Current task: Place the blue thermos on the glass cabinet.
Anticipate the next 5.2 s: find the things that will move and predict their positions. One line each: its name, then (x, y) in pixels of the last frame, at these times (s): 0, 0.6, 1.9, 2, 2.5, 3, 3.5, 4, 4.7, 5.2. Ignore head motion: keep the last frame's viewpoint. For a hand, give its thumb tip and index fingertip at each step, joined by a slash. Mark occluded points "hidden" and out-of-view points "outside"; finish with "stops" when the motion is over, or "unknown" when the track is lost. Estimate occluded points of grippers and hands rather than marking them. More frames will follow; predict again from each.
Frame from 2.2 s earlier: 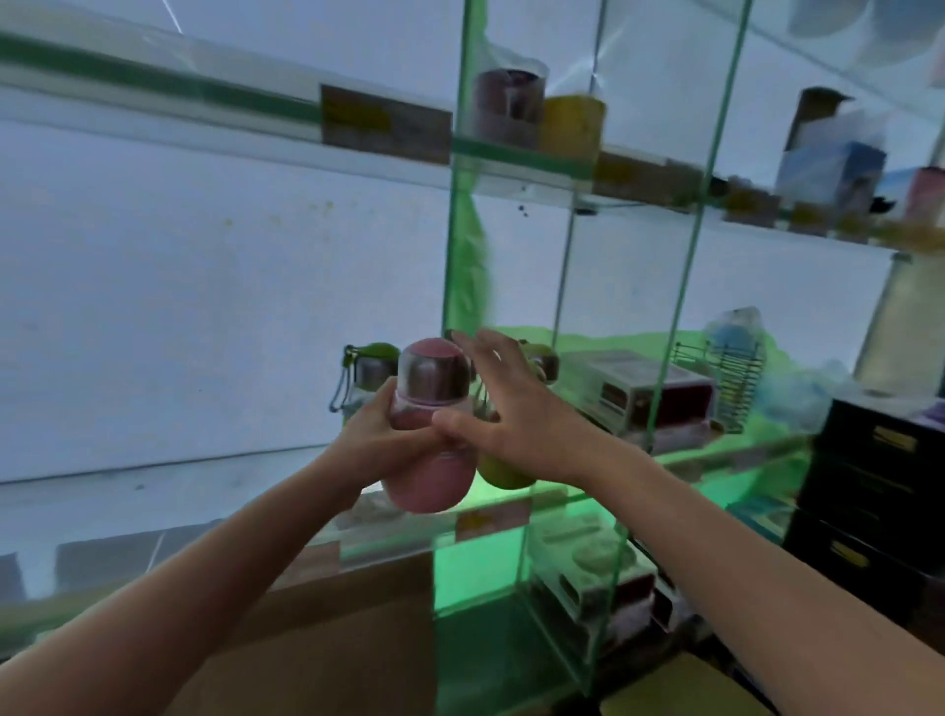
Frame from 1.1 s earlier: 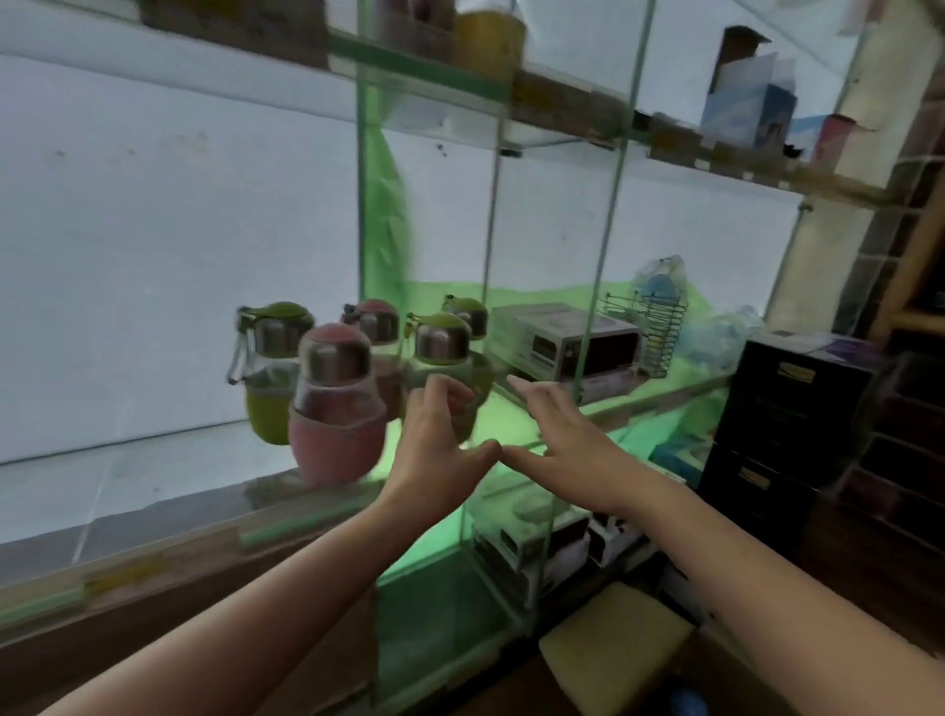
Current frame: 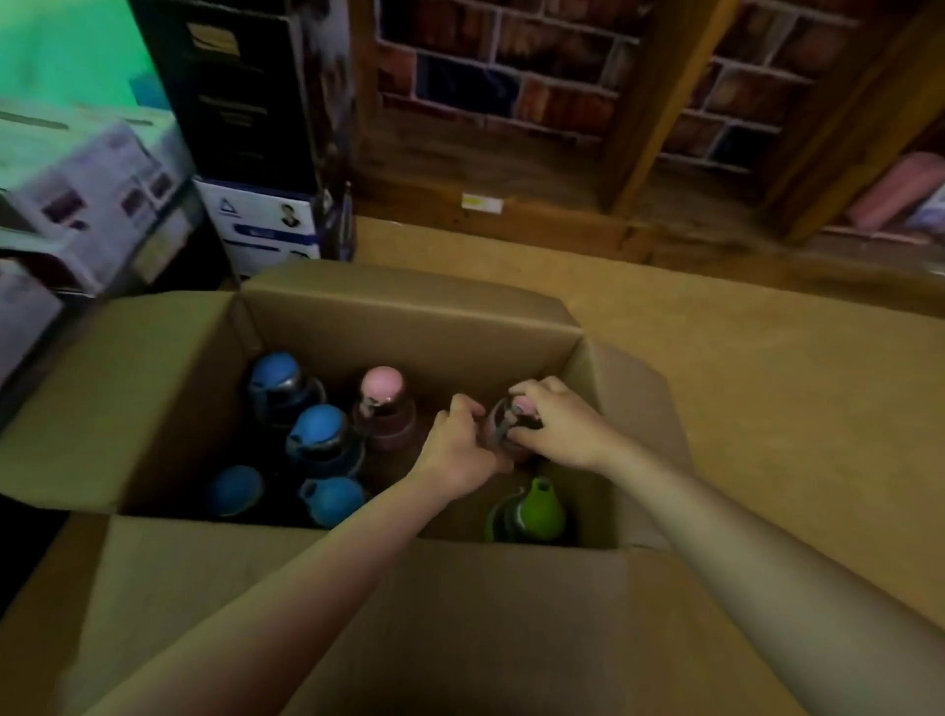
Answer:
pink thermos with steel cap: (511, 428) (509, 423) outside hidden hidden hidden hidden hidden hidden hidden
left hand: (514, 464)/(483, 409) (511, 452)/(488, 397) outside unknown

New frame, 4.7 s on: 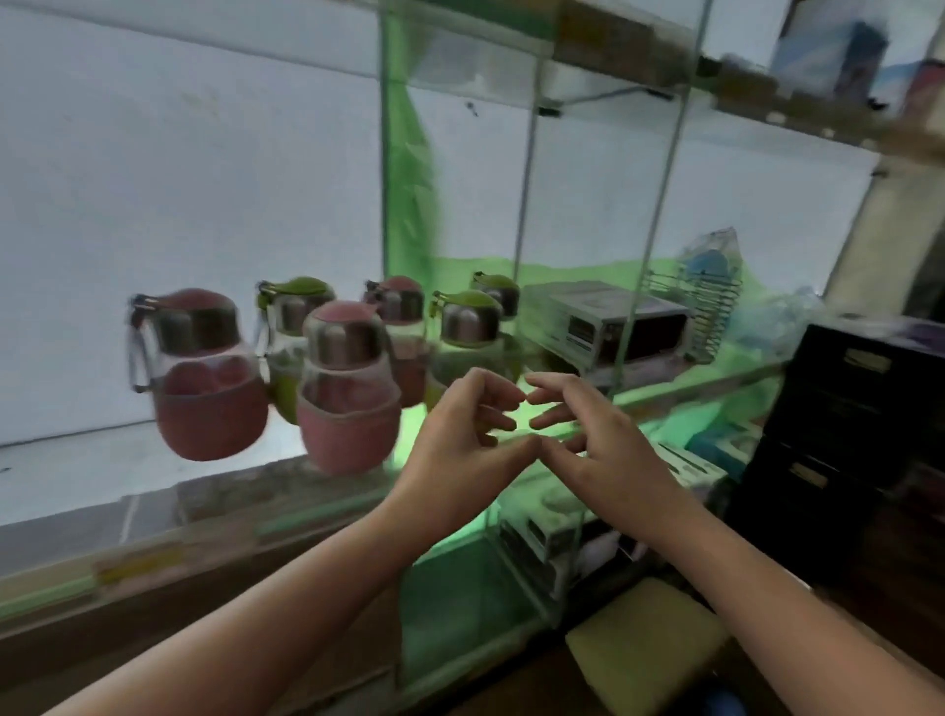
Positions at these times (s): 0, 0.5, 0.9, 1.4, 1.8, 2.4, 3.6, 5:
blue thermos with steel cap: outside outside outside outside outside (788, 713) (118, 437) (196, 437)
left hand: (552, 444)/(528, 406) (765, 683)/(748, 638) outside/(765, 713) outside outside outside/(779, 659) (175, 396)/(151, 356) (339, 430)/(216, 333)
right hand: (527, 431)/(516, 373) (747, 671)/(743, 612) outside/(796, 703) outside outside (782, 708)/(749, 594) (156, 325)/(173, 247) (363, 367)/(350, 303)

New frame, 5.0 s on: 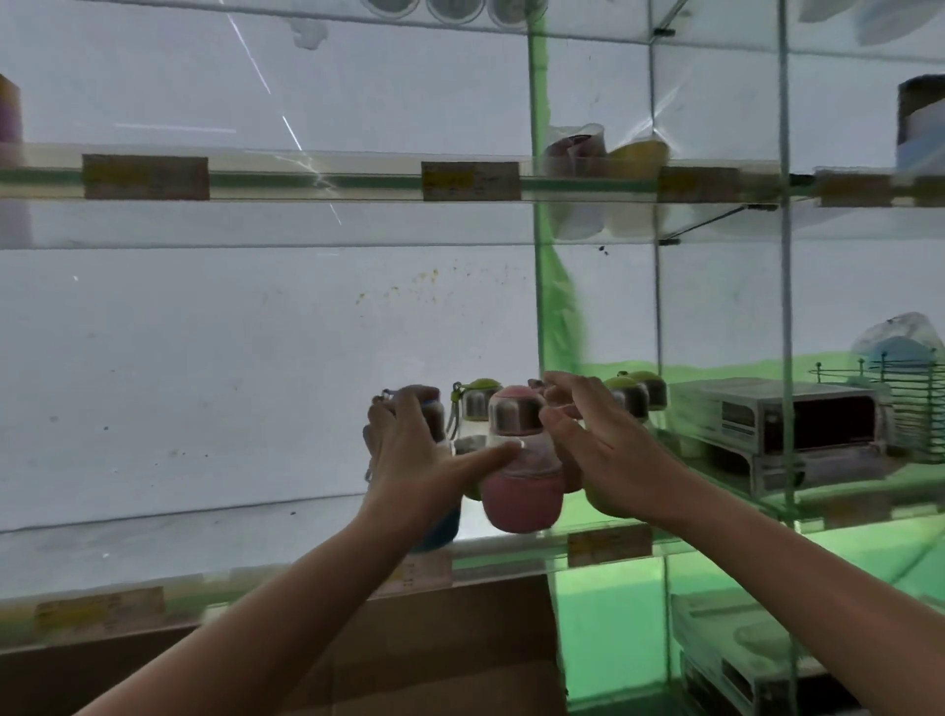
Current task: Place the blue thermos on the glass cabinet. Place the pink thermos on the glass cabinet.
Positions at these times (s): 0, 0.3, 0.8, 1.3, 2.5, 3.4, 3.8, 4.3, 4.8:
pink thermos with steel cap: outside outside outside outside outside (352, 502) (285, 442) (317, 454) (320, 458)
left hand: (523, 452)/(445, 391) (750, 564)/(657, 491) outside outside outside (392, 468)/(396, 461) (308, 424)/(318, 410) (351, 440)/(336, 424) (354, 401)/(292, 356)
right hand: (539, 403)/(528, 367) (742, 496)/(716, 447) outside outside outside (313, 447)/(357, 377) (296, 379)/(289, 341) (353, 378)/(320, 335) (377, 394)/(337, 334)

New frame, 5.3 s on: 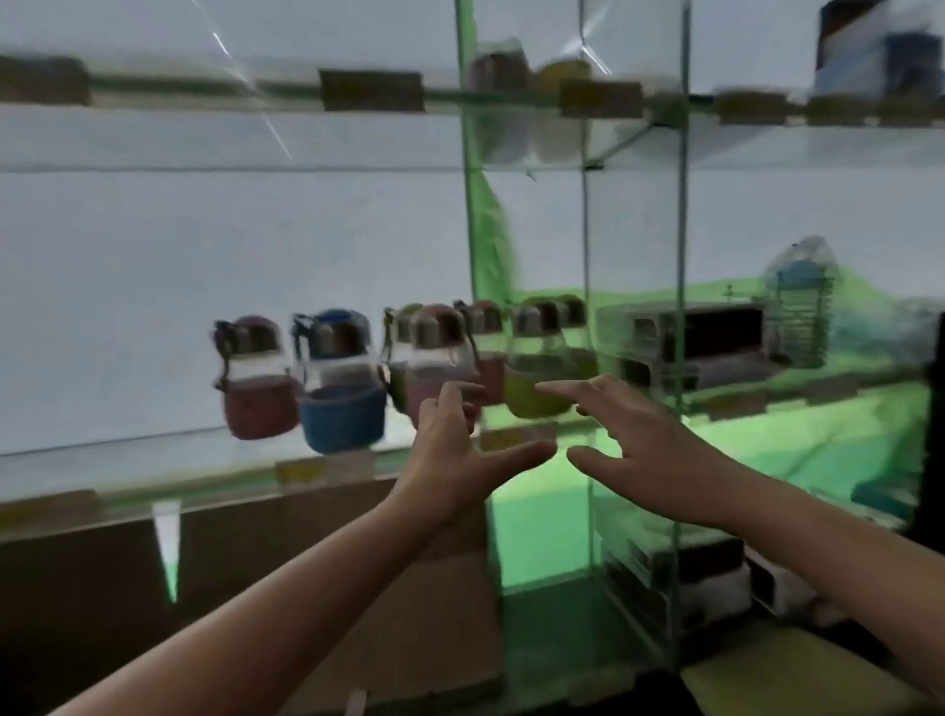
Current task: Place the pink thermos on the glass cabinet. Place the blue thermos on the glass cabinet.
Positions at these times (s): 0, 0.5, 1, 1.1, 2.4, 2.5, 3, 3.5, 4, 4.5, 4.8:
blue thermos with steel cap: outside outside outside outside (886, 658) (831, 602) (430, 420) (237, 375) (245, 397) stops
left hand: (553, 448)/(492, 390) outside/(839, 655) outside outside outside/(902, 634) (874, 663)/(850, 575) (450, 433)/(433, 375) (234, 365)/(236, 334) (238, 386)/(222, 344) (382, 386)/(344, 310) (645, 508)/(609, 424)
right hand: (557, 444)/(525, 378) outside/(845, 619) outside outside (874, 636)/(856, 562) (821, 579)/(807, 506) (386, 378)/(413, 311) (182, 332)/(215, 287) (199, 352)/(225, 298) (357, 355)/(383, 306) (619, 481)/(630, 426)

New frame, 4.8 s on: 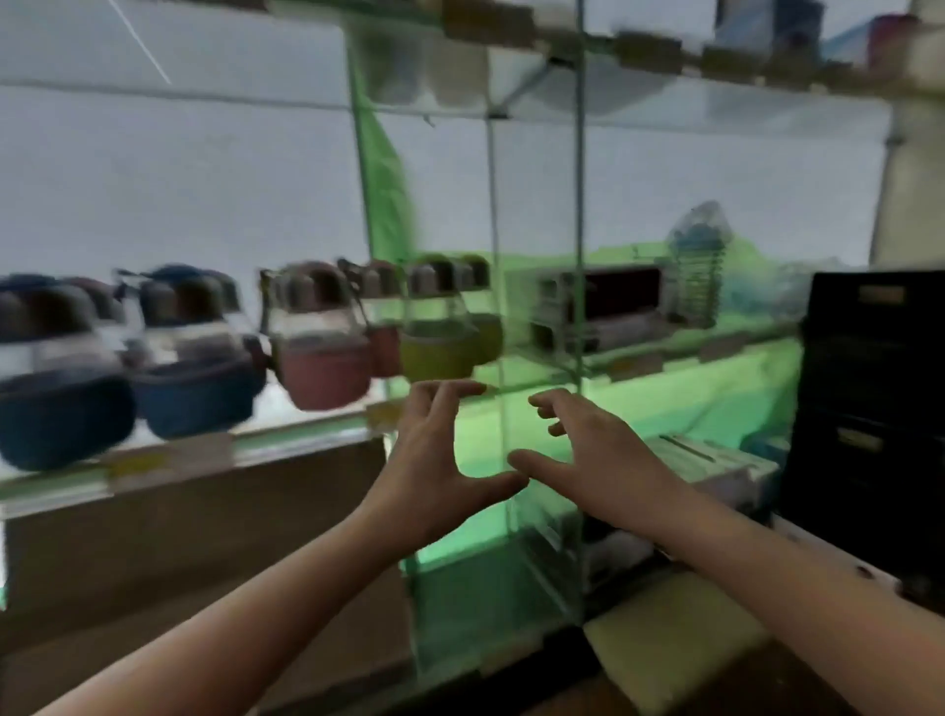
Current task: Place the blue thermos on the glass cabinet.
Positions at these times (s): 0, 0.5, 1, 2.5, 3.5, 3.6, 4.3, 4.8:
blue thermos with steel cap: outside outside outside outside (251, 461) (156, 445) outside outside
left hand: (529, 475)/(493, 387) outside/(817, 675) outside outside/(795, 676) (305, 515)/(311, 422) (221, 500)/(236, 411) outside outside
right hand: (504, 447)/(519, 389) outside/(809, 652) outside outside/(826, 630) (243, 397)/(269, 311) (146, 376)/(189, 287) outside outside

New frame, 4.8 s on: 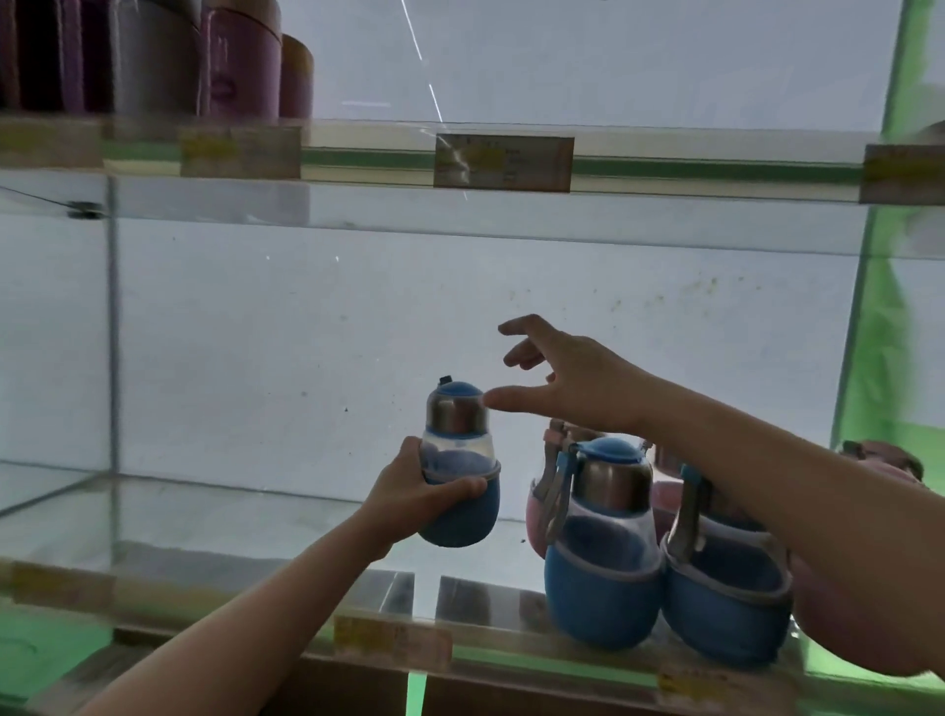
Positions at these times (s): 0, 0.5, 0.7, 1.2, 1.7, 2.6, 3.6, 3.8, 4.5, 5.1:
left hand: (494, 480)/(456, 447) (493, 501)/(445, 451) (493, 484)/(411, 416) (669, 512)/(581, 413) outside unknown
right hand: (479, 395)/(490, 325) (491, 420)/(499, 348) (492, 427)/(500, 349) (672, 527)/(654, 406) outside unknown

